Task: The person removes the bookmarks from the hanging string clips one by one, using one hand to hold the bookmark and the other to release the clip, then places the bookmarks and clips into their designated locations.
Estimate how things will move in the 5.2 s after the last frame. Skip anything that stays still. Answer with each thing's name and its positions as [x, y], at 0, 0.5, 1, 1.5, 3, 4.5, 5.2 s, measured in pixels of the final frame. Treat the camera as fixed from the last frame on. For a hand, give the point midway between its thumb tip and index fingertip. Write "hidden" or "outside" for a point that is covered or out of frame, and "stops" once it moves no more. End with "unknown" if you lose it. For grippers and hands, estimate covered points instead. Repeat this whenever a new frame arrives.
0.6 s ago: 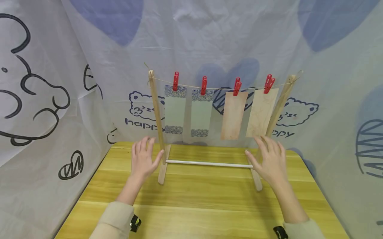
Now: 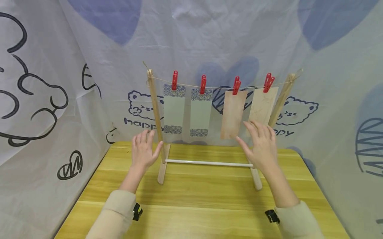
left hand: [159, 135] [159, 132] [161, 129] [163, 127] [166, 119] [166, 121] [166, 124]
right hand: [237, 130] [227, 117] [214, 107] [202, 99] [178, 78] [172, 76] [172, 78]

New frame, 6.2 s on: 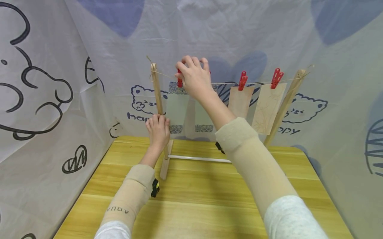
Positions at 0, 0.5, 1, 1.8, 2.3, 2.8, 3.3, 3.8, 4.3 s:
pale green bookmark with blue patterned ends: [177, 108] [177, 107] [176, 106] [176, 107] [175, 108] [174, 109] [172, 111] [171, 116] [164, 119]
red plastic clip: [180, 79] [180, 78] [181, 75] [183, 70] [186, 70] [193, 76] [204, 80] [217, 87] [227, 97]
left hand: [167, 120] [167, 120] [167, 119] [167, 119] [166, 120] [165, 122] [162, 124] [161, 128] [155, 131]
right hand: [175, 74] [175, 74] [176, 71] [180, 66] [183, 66] [190, 73] [202, 79] [214, 88] [224, 97]

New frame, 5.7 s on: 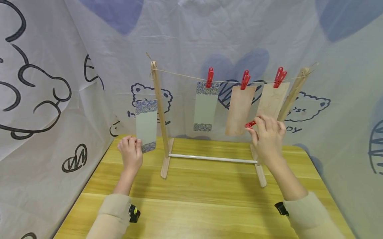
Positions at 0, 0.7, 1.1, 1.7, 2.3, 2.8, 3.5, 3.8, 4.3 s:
pale green bookmark with blue patterned ends: [147, 127] [136, 135] [130, 140] [126, 148] [120, 156] [114, 164] [108, 173] [104, 176] [99, 182]
red plastic clip: [251, 124] [254, 136] [256, 143] [258, 152] [258, 163] [259, 173] [261, 183] [261, 186] [263, 192]
left hand: [140, 140] [132, 147] [126, 152] [121, 158] [116, 165] [109, 171] [101, 179] [97, 182] [91, 186]
right hand: [246, 124] [249, 135] [250, 141] [251, 149] [250, 160] [250, 169] [252, 179] [253, 182] [255, 186]

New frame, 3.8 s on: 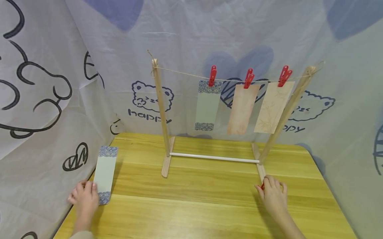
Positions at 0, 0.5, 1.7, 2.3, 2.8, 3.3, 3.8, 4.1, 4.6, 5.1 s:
pale green bookmark with blue patterned ends: [105, 175] [100, 181] [98, 199] [96, 205] stops
left hand: [98, 181] [92, 185] [88, 200] [85, 206] stops
right hand: [255, 182] [257, 186] [259, 190] [262, 191] stops

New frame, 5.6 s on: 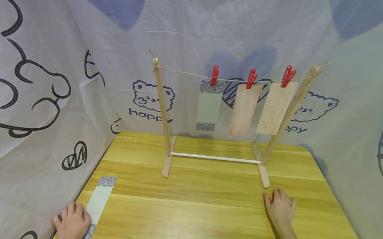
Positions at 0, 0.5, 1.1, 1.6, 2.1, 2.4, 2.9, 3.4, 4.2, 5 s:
left hand: [86, 206] [96, 196] [111, 179] [123, 170] [137, 161] [144, 157] [155, 151] [167, 144] [176, 134] [182, 129]
right hand: [264, 189] [268, 181] [267, 172] [267, 162] [264, 150] [261, 145] [257, 134] [253, 122] [247, 106] [239, 93]

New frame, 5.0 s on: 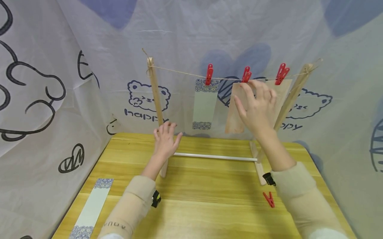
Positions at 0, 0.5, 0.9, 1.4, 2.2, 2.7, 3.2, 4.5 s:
left hand: [178, 128] [182, 126] [185, 124] [188, 122] [193, 119] stops
right hand: [234, 91] [227, 84] [219, 78] [214, 72] [207, 69] [207, 70] unknown

